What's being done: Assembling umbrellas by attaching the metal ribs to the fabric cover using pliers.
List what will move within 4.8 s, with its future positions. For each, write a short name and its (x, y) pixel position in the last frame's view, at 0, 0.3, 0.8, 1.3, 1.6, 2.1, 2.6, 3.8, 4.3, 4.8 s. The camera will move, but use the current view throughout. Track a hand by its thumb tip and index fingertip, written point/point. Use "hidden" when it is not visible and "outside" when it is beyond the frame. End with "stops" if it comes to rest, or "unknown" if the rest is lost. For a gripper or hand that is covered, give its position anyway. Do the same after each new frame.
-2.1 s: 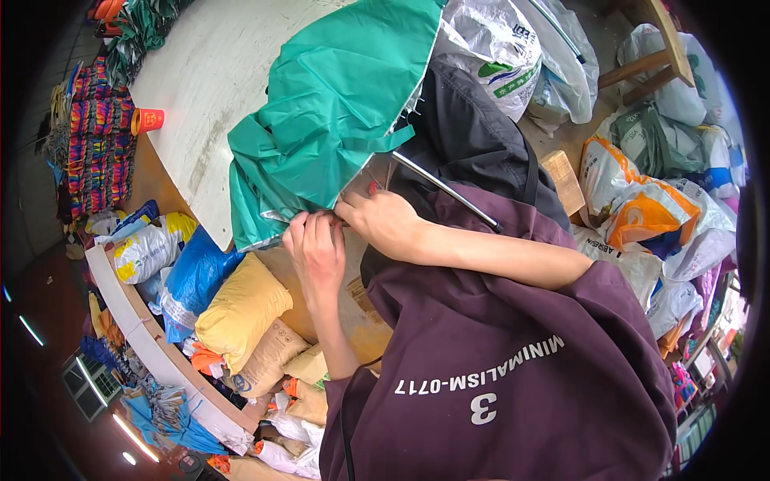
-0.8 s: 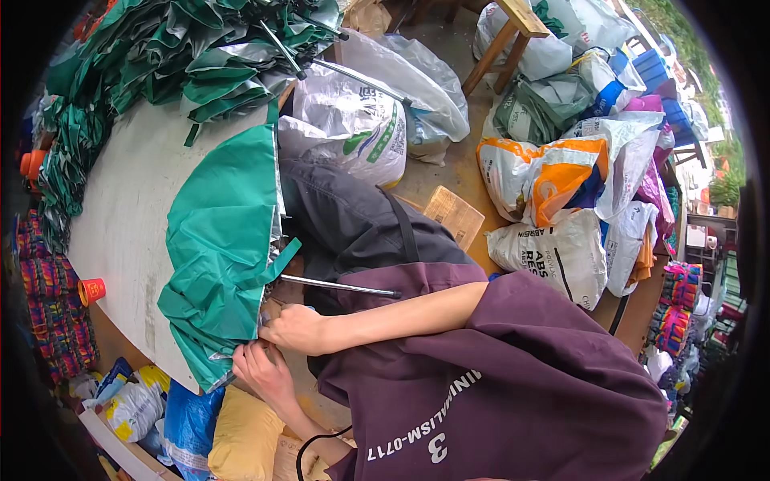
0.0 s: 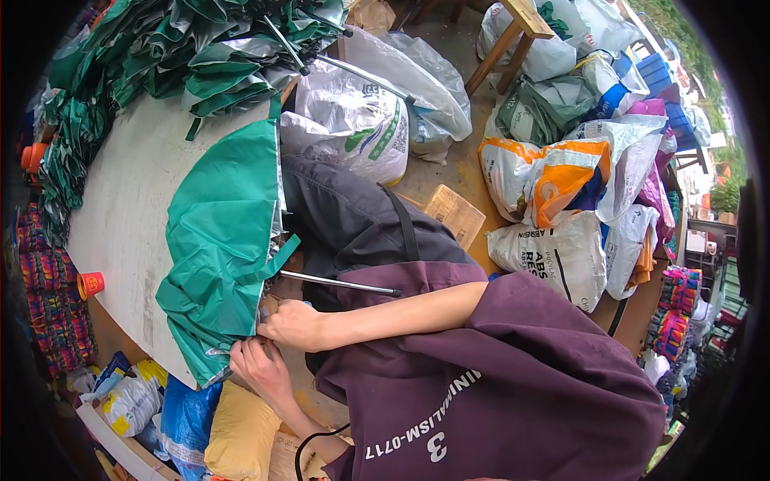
green folding umbrella: (226, 253) (226, 254) (224, 255) (226, 254) (227, 254) (224, 246) (225, 248) (228, 281) stops
blue-handled thread snips: hidden hidden (264, 338) (262, 339) (279, 338) (272, 344) (287, 340) (300, 334) stops
left hand: (267, 342)/(258, 341) (266, 344)/(255, 341) (255, 352)/(251, 351) (252, 356)/(249, 357) (247, 361)/(245, 360) (234, 377)/(234, 376) (149, 467)/(148, 449) (288, 409)/(289, 409) (301, 404)/(300, 406) (336, 378)/(330, 386)
right hand: (279, 338)/(274, 329) (280, 343)/(274, 328) (266, 352)/(260, 337) (255, 351)/(254, 351) (251, 348)/(248, 351) (230, 351)/(242, 351) (233, 345)/(238, 342) (247, 336)/(262, 328) stops

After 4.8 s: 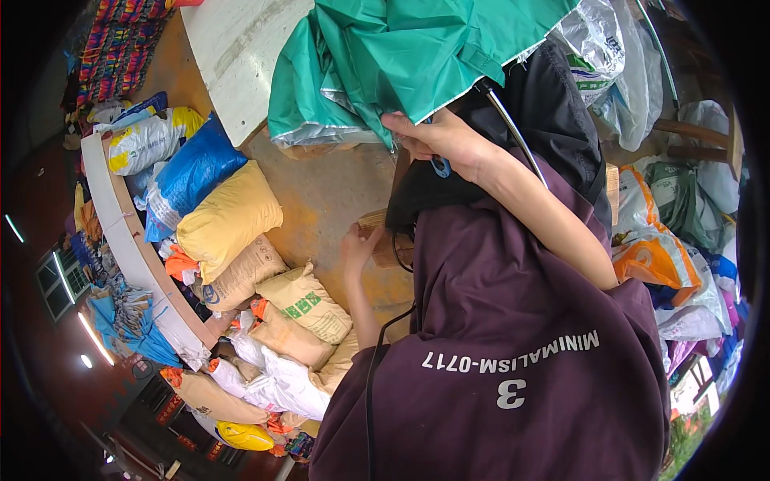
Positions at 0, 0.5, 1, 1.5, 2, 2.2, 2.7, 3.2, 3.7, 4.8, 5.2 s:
green folding umbrella: (399, 54) (400, 56) (399, 56) (398, 58) (415, 42) (410, 37) (402, 39) (415, 28) (415, 28) (418, 26) (420, 25)
blue-handled thread snips: (439, 162) (438, 161) (438, 164) (436, 163) (443, 164) (452, 167) (466, 181) (267, 350) (258, 367) (245, 340) (254, 345)
left hand: (378, 228)/(363, 230) (373, 230)/(363, 230) (362, 231)/(361, 230) (342, 230)/(345, 231) (408, 152)/(402, 142) (401, 145)/(393, 134) (390, 139)/(389, 133) (411, 128)/(407, 126) (417, 124)/(413, 121) (421, 119)/(415, 115) (423, 121)/(416, 116)
right hand: (377, 122)/(399, 127) (379, 122)/(399, 128) (377, 121)/(397, 128) (377, 122)/(390, 134) (383, 111)/(390, 109) (397, 113)/(393, 122) (441, 191)/(420, 164) (271, 360)/(255, 339) (260, 381)/(253, 350) (246, 357)/(229, 329) (257, 364)/(237, 337)

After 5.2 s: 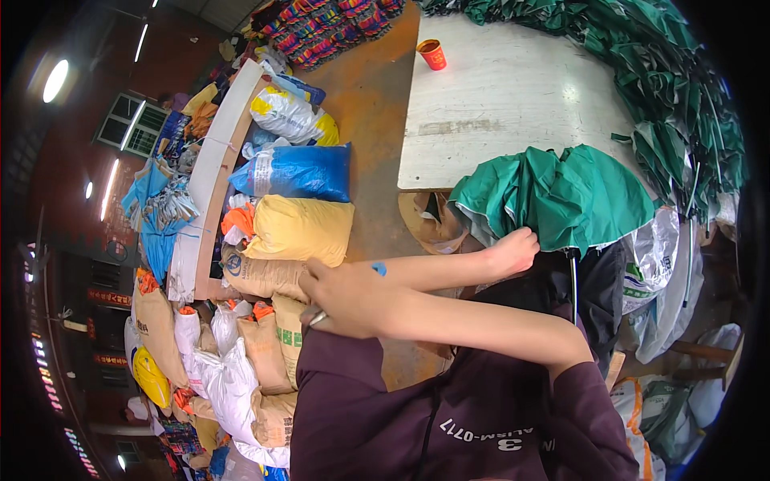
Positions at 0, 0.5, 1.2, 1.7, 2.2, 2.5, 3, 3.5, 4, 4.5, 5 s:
blue-handled thread snips: (325, 314) (333, 262) (332, 289) (333, 288) (312, 286) (322, 271) (332, 268) (319, 275) (311, 280) (308, 262) (341, 247)
right hand: (315, 328)/(317, 298) (326, 270)/(330, 253) (338, 298)/(326, 282) (342, 292)/(332, 277) (318, 292)/(310, 277) (331, 282)/(322, 267) (344, 275)/(331, 260) (327, 275)/(314, 265) (317, 281)/(302, 270) (321, 266)/(308, 260) (319, 244)/(318, 252)

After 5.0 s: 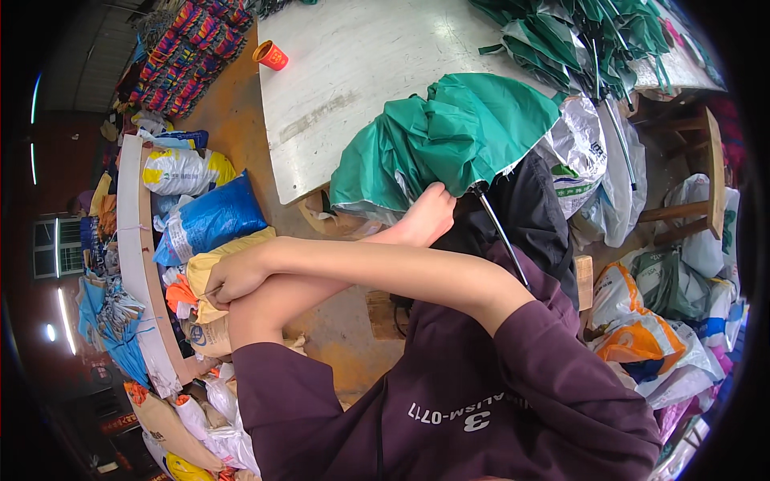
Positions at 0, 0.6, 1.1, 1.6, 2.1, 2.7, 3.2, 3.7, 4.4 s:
green folding umbrella: (443, 138) (439, 140) (440, 143) (445, 146) (432, 89) (440, 128) (442, 128) (442, 129) (443, 140)
blue-handled thread snips: (246, 295) (272, 264) (267, 268) (514, 247) (533, 263) (507, 254) (502, 251) (516, 239) (497, 282)
thin white thread: hidden hidden hidden hidden hidden (441, 119) (441, 119) (427, 177) (472, 285)
left hand: (433, 220)/(429, 217) (430, 227)/(424, 222) (426, 227)/(420, 222) (422, 222)/(425, 221) (392, 210)/(397, 200) (470, 271)/(477, 264) (433, 174)/(426, 164) (429, 232)/(422, 228) (473, 378)/(479, 370)
right hand: (225, 302)/(229, 309) (248, 286)/(246, 296) (241, 287)/(236, 298) (504, 245)/(514, 232) (511, 248)/(511, 235) (502, 245)/(506, 232) (501, 256)/(503, 232) (512, 233)/(511, 216) (472, 286)/(457, 267)

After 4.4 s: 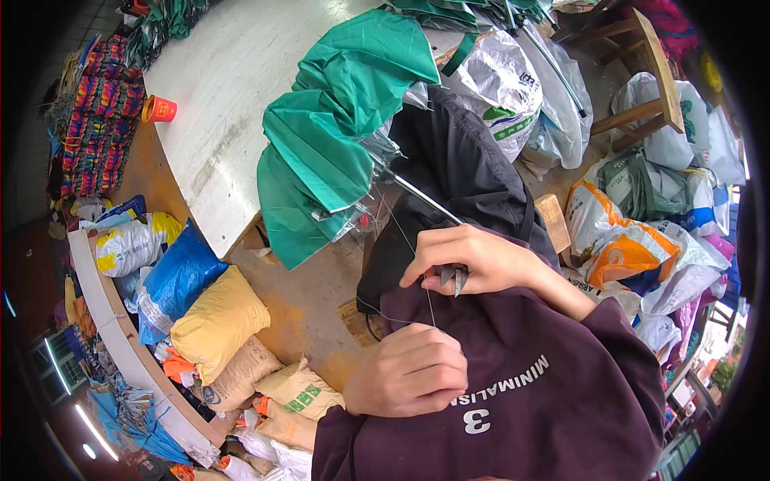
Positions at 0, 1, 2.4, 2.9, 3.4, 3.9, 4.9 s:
blue-handled thread snips: (455, 275) (396, 184) (375, 170) (413, 175) hidden hidden hidden
thin white thread: (426, 295) (423, 276) (433, 288) (436, 294) (387, 305) (344, 315) hidden
left hand: (460, 385)/(462, 382) (469, 354)/(465, 350) (468, 346)/(464, 342) (448, 348)/(442, 344) (355, 330)/(347, 326) (254, 334)/(255, 331) (220, 317)/(206, 313)
right hand: (430, 287)/(404, 275) (375, 193)/(384, 179) (370, 181)/(383, 166) (414, 186)/(423, 166) (504, 417)/(473, 423) (503, 391)/(472, 393) (569, 321)/(549, 312)

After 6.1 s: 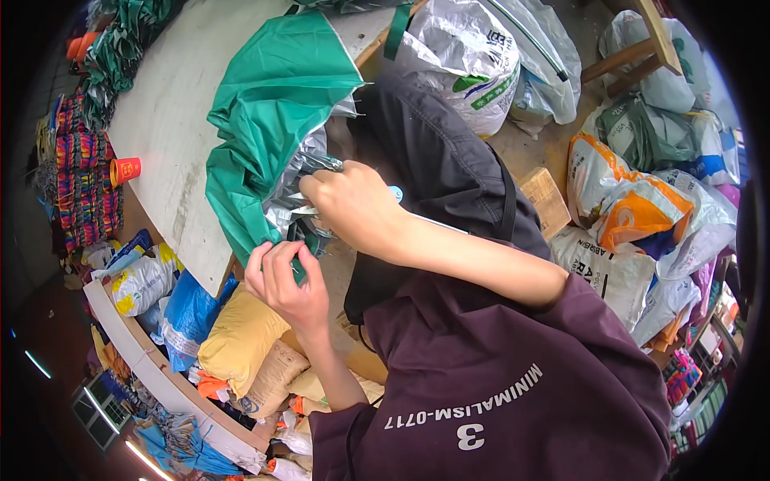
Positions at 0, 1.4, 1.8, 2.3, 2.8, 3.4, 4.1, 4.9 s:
green folding umbrella: (274, 135) (278, 138) (283, 137) (285, 133) (285, 150) stops
blue-handled thread snips: (391, 195) hidden (316, 193) (307, 194) (351, 195) (389, 205) (426, 215) (424, 213)
left hand: (299, 249)/(298, 246) (305, 193)/(298, 191) (288, 195)/(287, 198) (285, 197)/(286, 201) (233, 276)/(244, 274) (309, 265)/(279, 255) (308, 295)/(302, 292) (271, 336)/(276, 338)
right hand: (319, 214)/(320, 197) (313, 179)/(304, 163) (319, 192)/(318, 169) (312, 200)/(315, 184) (347, 206)/(349, 184) unknown

